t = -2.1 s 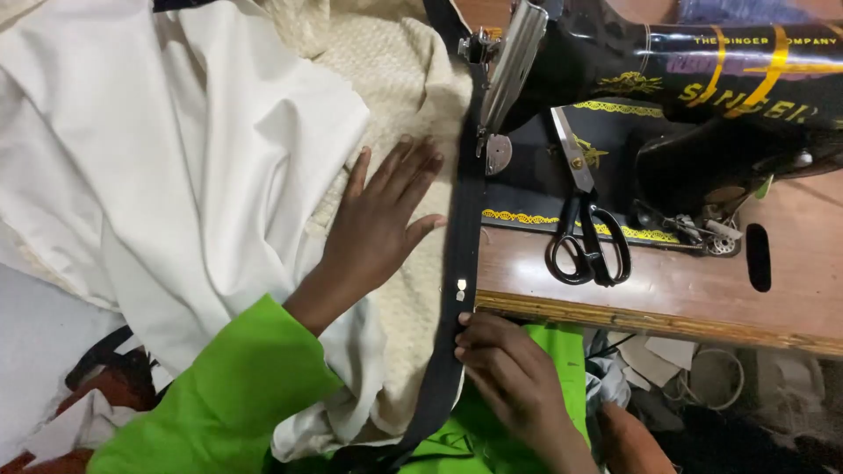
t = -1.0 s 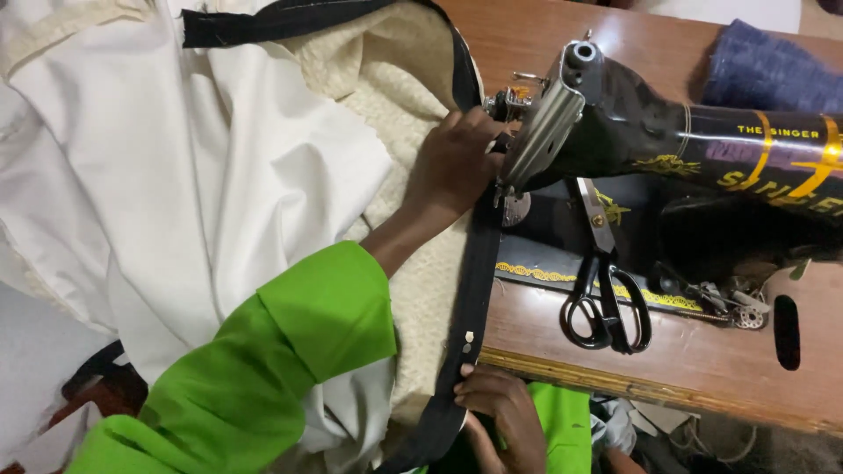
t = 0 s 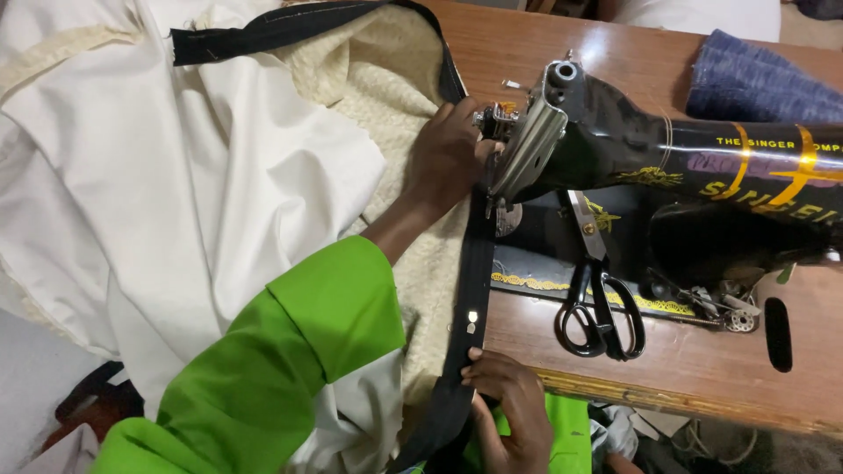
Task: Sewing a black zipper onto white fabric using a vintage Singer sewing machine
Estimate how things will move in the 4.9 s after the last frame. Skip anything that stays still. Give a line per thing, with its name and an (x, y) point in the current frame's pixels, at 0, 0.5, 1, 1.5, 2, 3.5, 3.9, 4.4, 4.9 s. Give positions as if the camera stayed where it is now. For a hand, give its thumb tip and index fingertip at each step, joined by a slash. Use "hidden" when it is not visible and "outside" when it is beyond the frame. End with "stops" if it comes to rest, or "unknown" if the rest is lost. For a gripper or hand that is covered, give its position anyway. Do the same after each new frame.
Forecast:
white fabric garment: (237, 198) (240, 191) (247, 182) (250, 176) (260, 168) (273, 152) (268, 207) (272, 226) (237, 179)
black zipper: (477, 250) (478, 242) (479, 239) (479, 225) (478, 210) (485, 206) (492, 231) (473, 282) (472, 286)
left hand: (496, 147)/(488, 113) (475, 141)/(495, 111) (463, 134)/(493, 96) (466, 121)/(489, 84) (490, 81)/(484, 57) (475, 24)/(463, 20) (398, 193)/(398, 130) (196, 255)/(149, 253) (161, 136)/(133, 123)
right hand: (471, 388)/(465, 388) (473, 373)/(470, 371) (476, 359)/(471, 358) (482, 327)/(473, 332) (485, 279)/(475, 286) (501, 230)/(503, 219) (509, 232)/(506, 223) (453, 311)/(464, 262) (442, 316)/(451, 314)

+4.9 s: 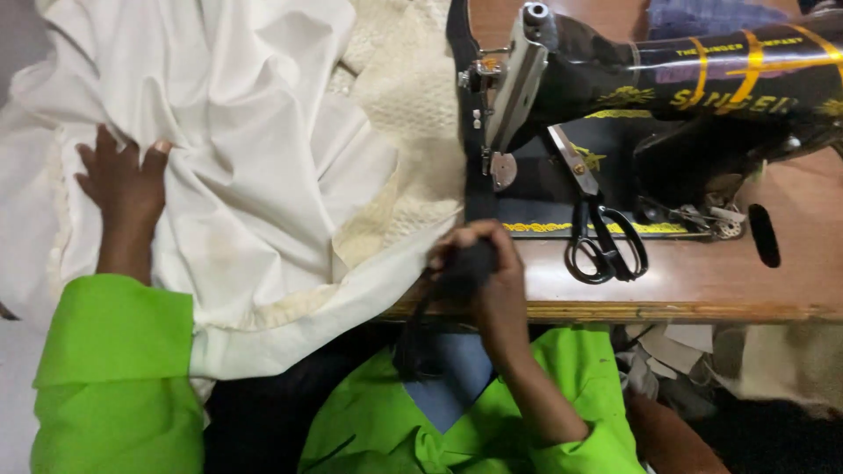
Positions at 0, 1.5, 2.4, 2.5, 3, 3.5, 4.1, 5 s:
white fabric garment: (237, 178) (296, 256) (294, 257) (295, 257) (288, 262) (282, 268) (291, 286) (310, 227)
black zipper: (479, 211) (545, 279) (545, 279) (547, 282) (542, 281) (496, 318) (497, 315) (495, 247)
left hand: (162, 143)/(131, 137) (453, 451)/(465, 424) (590, 403)/(548, 366) (627, 425)/(571, 344) (658, 431)/(614, 315) (527, 454)/(558, 451) (505, 461)/outside (507, 358)/(502, 360)
right hand: (456, 251)/(464, 245) (494, 386)/(462, 374) (481, 392)/(478, 358) (479, 390)/(480, 360) (463, 363)/(473, 371) (496, 390)/(481, 362) (516, 381)/(500, 391) (542, 312)/(524, 279)

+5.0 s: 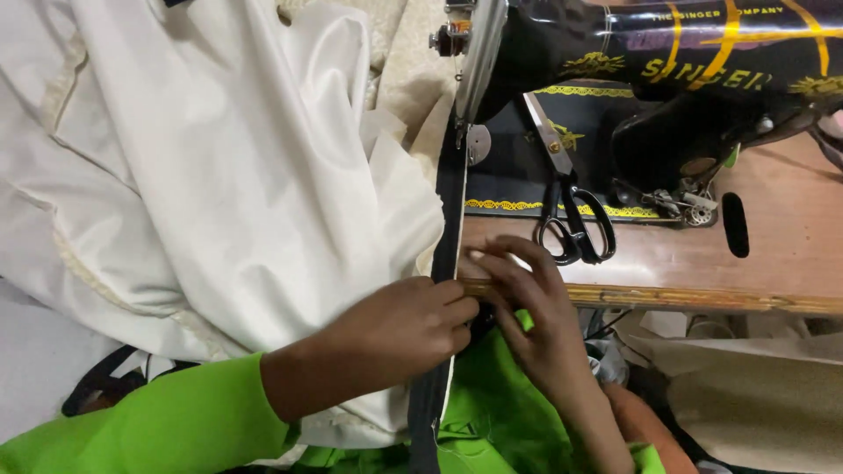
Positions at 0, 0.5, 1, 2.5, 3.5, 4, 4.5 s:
white fabric garment: (250, 191) (224, 157) (240, 156) (238, 160) (197, 149) (204, 138) (191, 143)
black zipper: (449, 224) (447, 198) (451, 187) (449, 202) (454, 166) (454, 166) (448, 162)
left hand: (454, 337)/(448, 339) (428, 126)/(438, 128) (461, 110)/(463, 78) (441, 50)/(444, 38) (442, 19)/outside (444, 8)/outside (439, 54)/outside
right hand: (492, 292)/(473, 257) (447, 286)/(441, 277) (449, 273)/(445, 267) (456, 220)/(447, 220) (447, 162)/(441, 162) (447, 160)/(443, 148) (463, 166)/(455, 152)

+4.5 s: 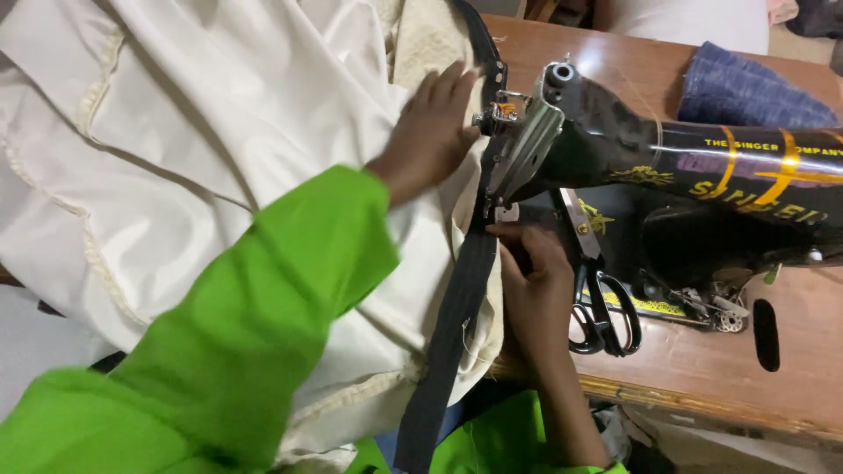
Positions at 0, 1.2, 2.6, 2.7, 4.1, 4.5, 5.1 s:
white fabric garment: (230, 191) (243, 233) (260, 235) (262, 233) (297, 218) (286, 208) (275, 201)
black zipper: (479, 237) (480, 234) (486, 247) (486, 246) (498, 228) (495, 215) (489, 214)
left hand: (482, 129)/(473, 69) (416, 278)/(452, 256) (456, 342)/(470, 316) (451, 368)/(471, 323) (481, 311)/(495, 312) (472, 274)/(491, 243) (457, 313)/(489, 264)
right hand: (495, 247)/(489, 232) (411, 309)/(421, 319) (455, 341)/(462, 334) (456, 343)/(460, 336) (497, 282)/(491, 275) (505, 278)/(506, 280) (488, 293)/(490, 294)

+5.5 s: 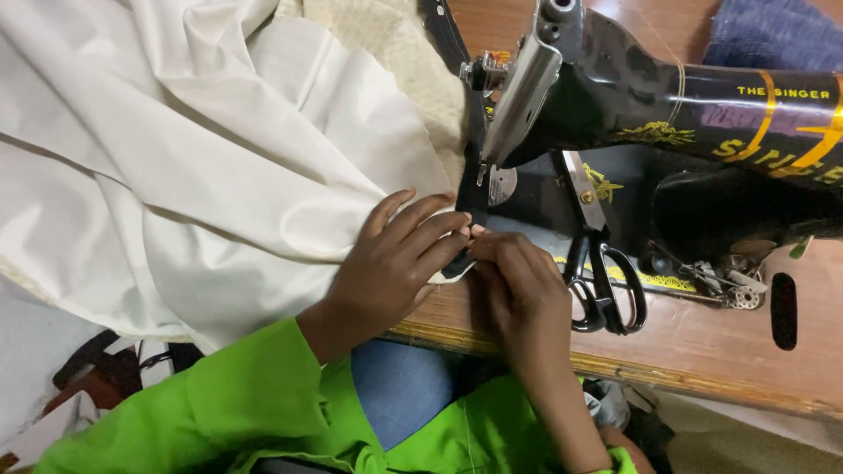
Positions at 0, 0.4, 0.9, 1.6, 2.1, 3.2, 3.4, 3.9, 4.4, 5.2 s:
white fabric garment: (230, 165) (222, 161) (218, 157) (225, 157) (228, 153) (236, 149) (238, 153) (234, 144) (232, 149) (242, 155)
black zipper: (474, 171) (477, 152) (478, 138) (478, 129) (479, 124) (478, 126) (479, 130) (476, 132) (471, 129) (480, 135)
left hand: (440, 277)/(468, 236) (449, 246)/(475, 210) (453, 230)/(477, 186) (467, 230)/(481, 196) (473, 211)/(482, 181) (407, 221)/(450, 163) (428, 200)/(458, 168) (463, 226)/(472, 215) (457, 239)/(473, 220) (471, 223)/(467, 212)
right hand: (472, 257)/(469, 255) (480, 229)/(472, 225) (485, 213)/(479, 209) (504, 208)/(487, 192) (514, 212)/(490, 184) (466, 214)/(461, 210) (466, 218)/(466, 217) (482, 232)/(485, 231) (472, 231)/(479, 226) (479, 212)/(479, 206)

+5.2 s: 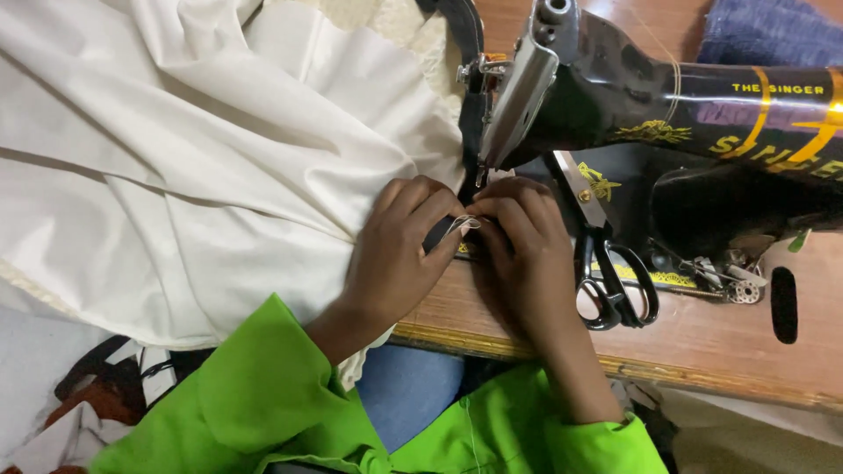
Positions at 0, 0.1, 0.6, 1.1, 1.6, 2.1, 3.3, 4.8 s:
black zipper: (470, 138) (472, 139) (469, 138) (474, 136) (470, 132) (470, 128) (468, 116) (468, 149)
left hand: (463, 227)/(459, 216) (463, 228)/(464, 214) (465, 231)/(472, 210) (458, 226)/(475, 203) (453, 212)/(472, 188) (458, 206)/(475, 179) (464, 202)/(478, 189) (454, 237)/(450, 230)
right hand: (472, 215)/(471, 210) (478, 216)/(475, 212) (484, 225)/(481, 221) (485, 214)/(477, 213) (490, 205)/(488, 197) (491, 193)/(483, 187) (448, 228)/(443, 225) (483, 218)/(492, 196)

